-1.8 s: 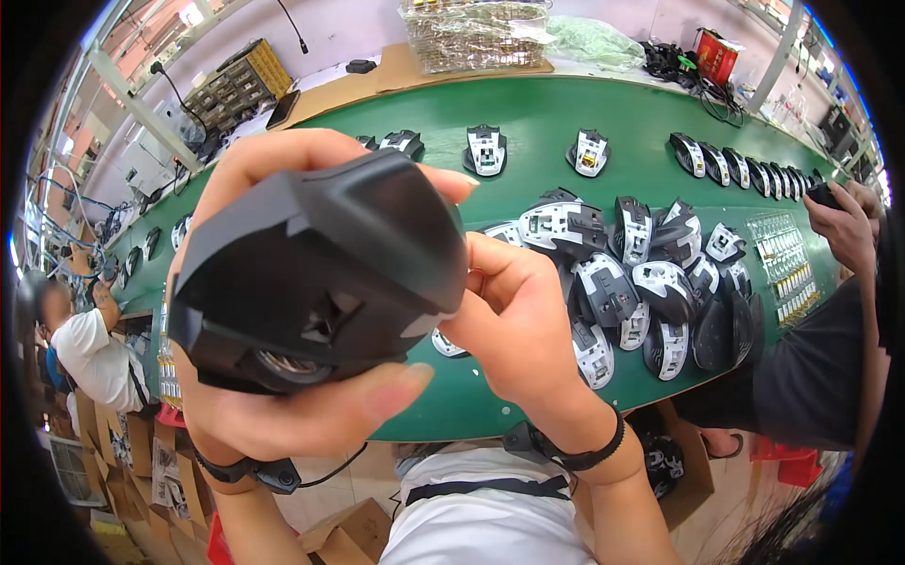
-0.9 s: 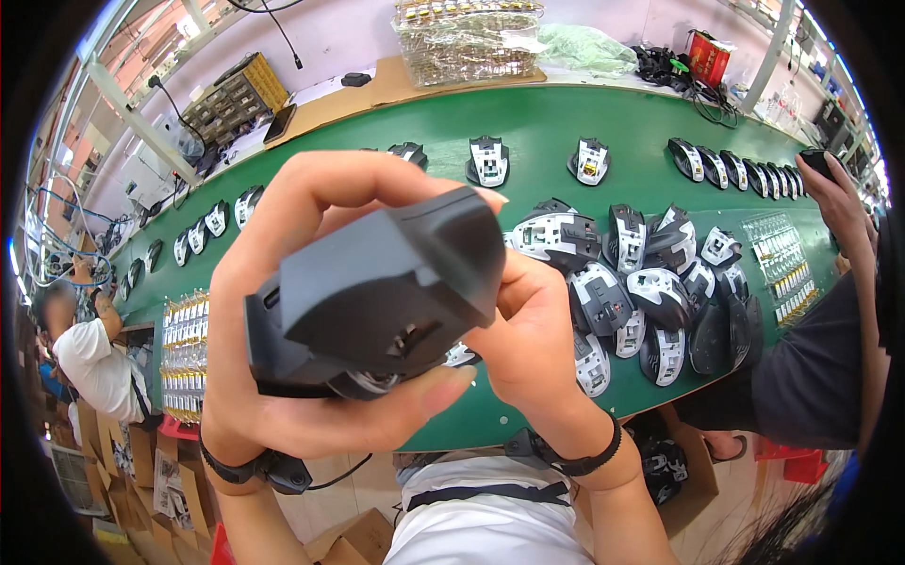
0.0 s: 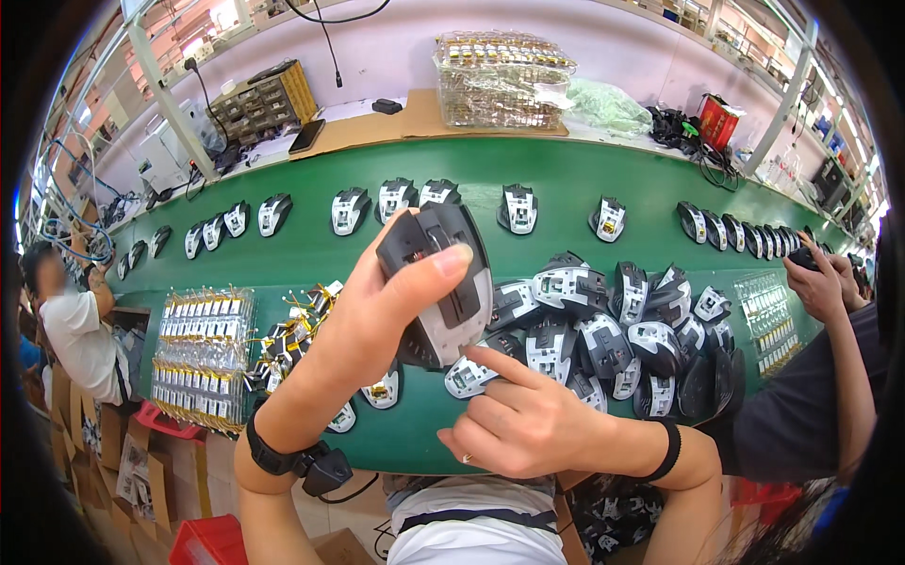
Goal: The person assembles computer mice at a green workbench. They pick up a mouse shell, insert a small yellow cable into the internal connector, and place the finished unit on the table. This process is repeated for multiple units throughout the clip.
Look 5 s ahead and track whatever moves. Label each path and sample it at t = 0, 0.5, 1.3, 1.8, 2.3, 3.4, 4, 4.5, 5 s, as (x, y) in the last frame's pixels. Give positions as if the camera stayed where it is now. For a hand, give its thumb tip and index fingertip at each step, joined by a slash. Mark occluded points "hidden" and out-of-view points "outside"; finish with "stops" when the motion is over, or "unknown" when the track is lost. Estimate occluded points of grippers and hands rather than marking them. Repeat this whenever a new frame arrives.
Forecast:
black and silver mouse shell: (441, 282) (435, 285) (422, 373) (413, 378) (396, 394) (401, 396) (398, 391) (401, 379) (424, 366)
small battery with yellow cable: (468, 459) (449, 466) (486, 427) (503, 407) (482, 403) (481, 413) (482, 407) (510, 412) (480, 361)
left hand: (456, 256)/(459, 253) (444, 246)/(449, 248) (390, 339)/(438, 333) (377, 368)/(421, 334) (390, 436)/(387, 356) (405, 446)/(392, 364) (386, 427)/(403, 354) (390, 383)/(423, 345) (376, 337)/(433, 325)
right hand: (454, 428)/(502, 434) (438, 441)/(477, 445) (501, 416)/(489, 406) (481, 410)/(483, 404) (456, 400)/(469, 398) (450, 405)/(465, 406) (450, 407)/(460, 404) (489, 419)/(488, 396) (481, 371)/(484, 343)

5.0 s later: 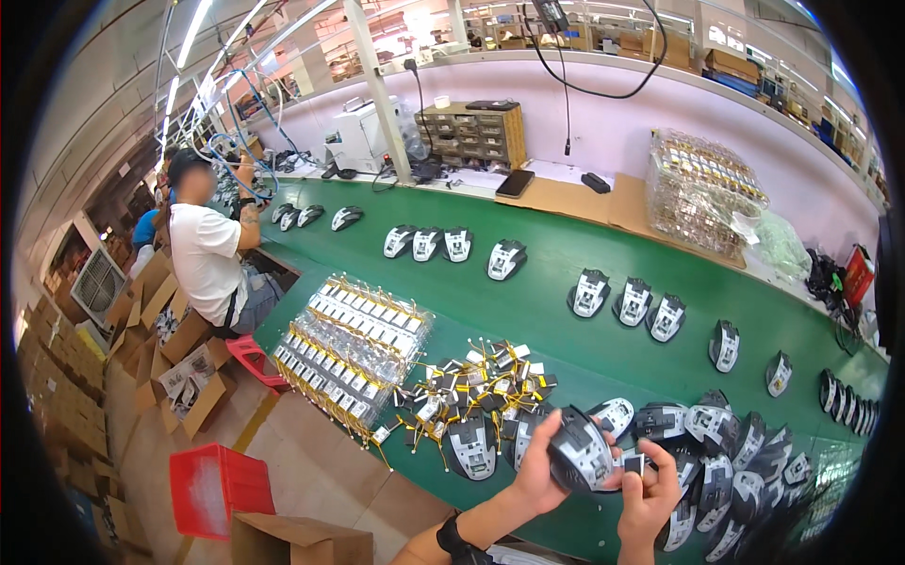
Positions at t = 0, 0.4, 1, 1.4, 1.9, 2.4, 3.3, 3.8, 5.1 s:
black and silver mouse shell: (580, 452) (565, 443) (569, 454) (573, 458) (572, 461) (579, 467) (583, 450) (706, 335) (727, 352)
small battery with yellow cable: (632, 465) (582, 476) (570, 497) (572, 496) (576, 489) (583, 495) (593, 472) (697, 353) hidden
black and silver mouse shell: (724, 346) (724, 346) (724, 346) (724, 346) (724, 346) (724, 346) (724, 346) (724, 346) (697, 347)
left hand: (552, 413)/(601, 419) (525, 398)/(592, 408) (535, 407)/(599, 423) (548, 413)/(607, 433) (550, 419)/(603, 431) (553, 418)/(606, 436) (548, 408)/(599, 414) (696, 300)/(695, 307) (703, 379)/(697, 310)
right hand: (630, 474)/(640, 451) (593, 481)/(597, 462) (583, 505)/(591, 491) (588, 503)/(596, 494) (600, 506)/(607, 488) (610, 506)/(610, 492) (604, 496)/(607, 477) (580, 530)/(580, 520) (826, 401)/(833, 378)

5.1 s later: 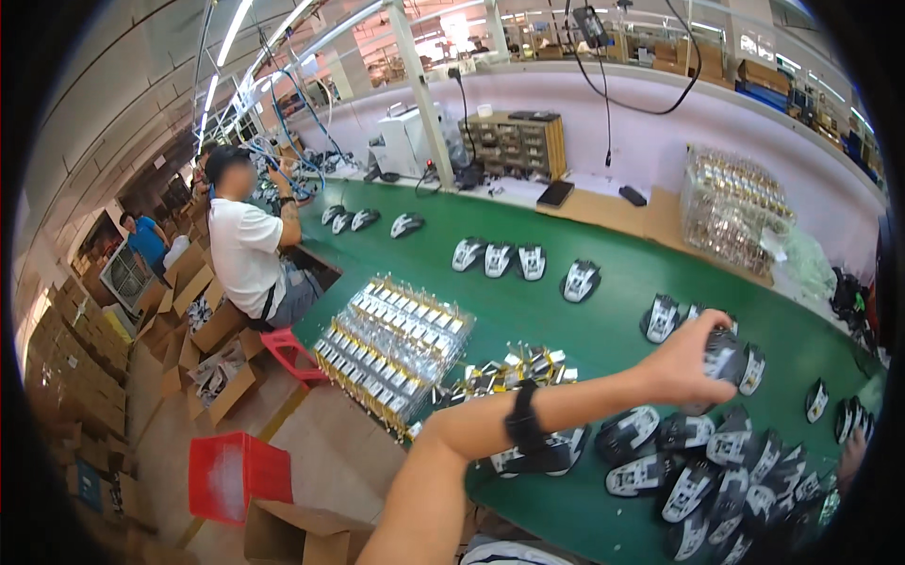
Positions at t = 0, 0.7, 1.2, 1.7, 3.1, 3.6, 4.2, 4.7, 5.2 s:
black and silver mouse shell: (721, 359) (585, 526) (593, 532) (563, 517) (490, 487) (497, 473) (557, 449) (562, 464) (465, 509)
small battery with yellow cable: hidden hidden hidden hidden (529, 387) (587, 412) (632, 483) (635, 495) (615, 517)
left hand: (725, 391)/(723, 324) (570, 564)/(616, 487) outside/(623, 491) (553, 549)/(584, 480) (469, 464)/(510, 444) (464, 457)/(516, 441) (547, 461)/(577, 404) (543, 496)/(565, 406) (451, 511)/(495, 477)
right hand: (839, 421)/(847, 398) (810, 376)/(802, 351) (820, 392)/(812, 384) outside/(765, 536) (552, 392)/(546, 388) (580, 378)/(576, 382) (608, 477)/(610, 476) (607, 492)/(615, 491) (607, 518)/(613, 518)

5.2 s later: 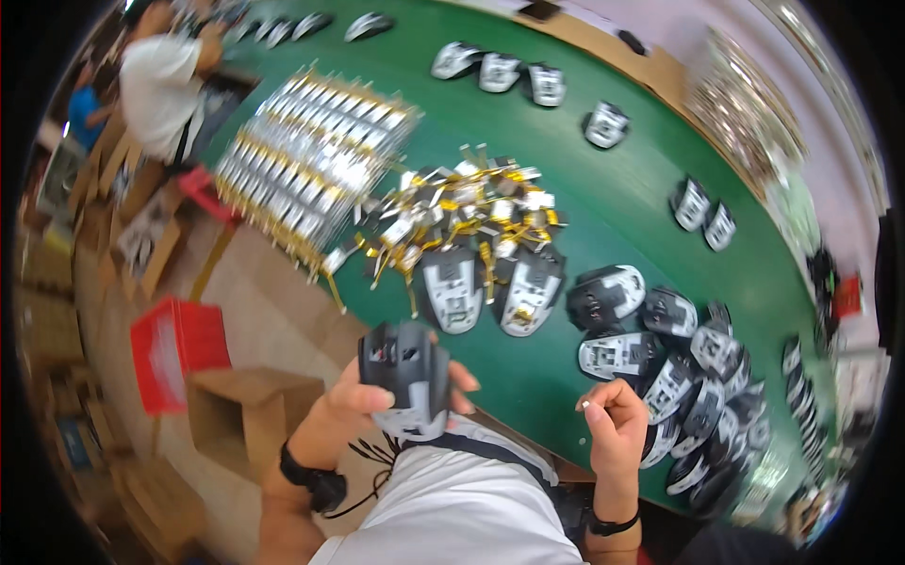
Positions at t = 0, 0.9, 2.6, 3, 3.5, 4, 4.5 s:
black and silver mouse shell: (404, 380) (422, 335) (339, 454) (325, 386) hidden hidden hidden
small battery with yellow cable: (594, 407) hidden hidden (554, 431) (550, 430) (546, 431) (542, 433)
black and silver mouse shell: (718, 226) (718, 226) (718, 226) (718, 226) (718, 226) (718, 226) (755, 247)
left hand: (385, 394)/(445, 335) (423, 333)/(427, 326) (333, 472)/(339, 460) (315, 378)/(322, 378) (221, 293)/(225, 285) (730, 201)/(708, 172) (745, 266)/(746, 216)
right hand: (584, 407)/(590, 408) (578, 390)/(582, 396) (568, 393)/(572, 397) (538, 418)/(542, 419) (530, 425)/(535, 422) stops

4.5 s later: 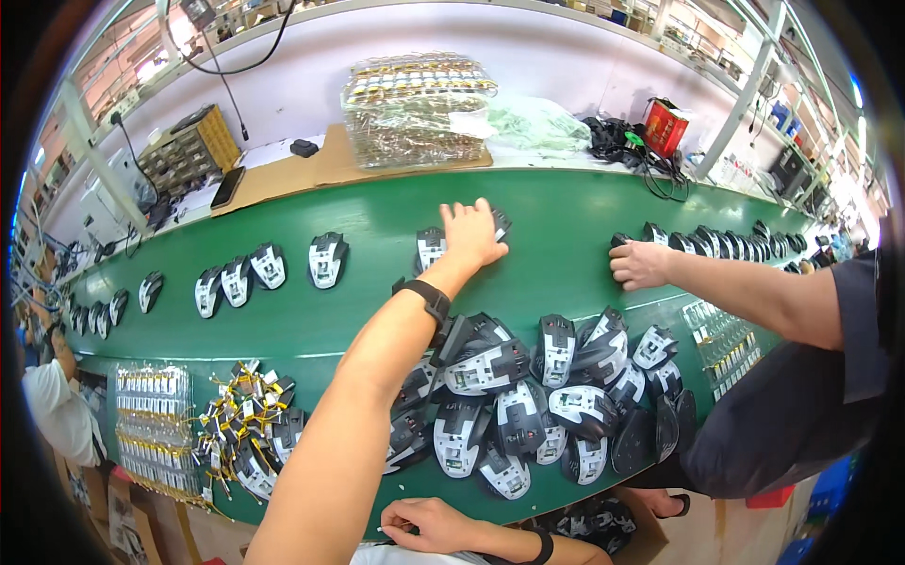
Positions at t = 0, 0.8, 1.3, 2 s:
small battery with yellow cable: (400, 527) (355, 498) (358, 503) (366, 484)
black and silver mouse shell: (493, 225) (270, 494) stops
left hand: (503, 245)/(471, 205) (271, 516)/(261, 448) (269, 540)/(251, 459) (262, 537)/(256, 457)
right hand: (387, 529)/(390, 522) (339, 503)/(343, 498) (330, 492)/(346, 495) (331, 487)/(341, 477)

